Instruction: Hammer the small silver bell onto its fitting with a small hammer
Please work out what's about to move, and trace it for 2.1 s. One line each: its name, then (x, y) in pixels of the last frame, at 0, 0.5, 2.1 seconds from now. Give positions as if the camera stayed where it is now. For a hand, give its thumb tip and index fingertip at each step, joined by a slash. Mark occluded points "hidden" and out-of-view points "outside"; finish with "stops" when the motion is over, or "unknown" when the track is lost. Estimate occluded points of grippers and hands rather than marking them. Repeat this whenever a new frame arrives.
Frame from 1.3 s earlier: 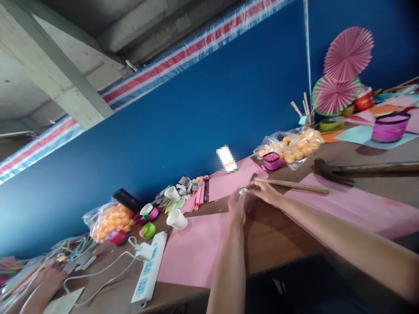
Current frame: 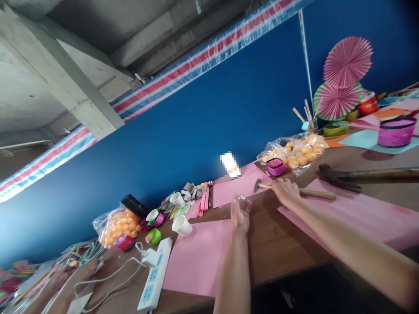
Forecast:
small wooden-handled hammer: (295, 191) (274, 184) (270, 189)
right hand: (275, 185)/(273, 187) (260, 187)/(252, 183) (257, 193)/(248, 188)

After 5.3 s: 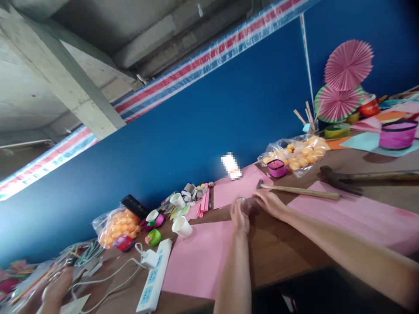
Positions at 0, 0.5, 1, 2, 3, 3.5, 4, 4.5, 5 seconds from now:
right hand: (255, 198)/(252, 199) (254, 195)/(253, 196) (255, 196)/(254, 197) (258, 205)/(251, 206) (256, 198)/(250, 195) (252, 204)/(248, 195) (252, 203)/(248, 195) (253, 203)/(248, 192) (252, 203)/(247, 197)

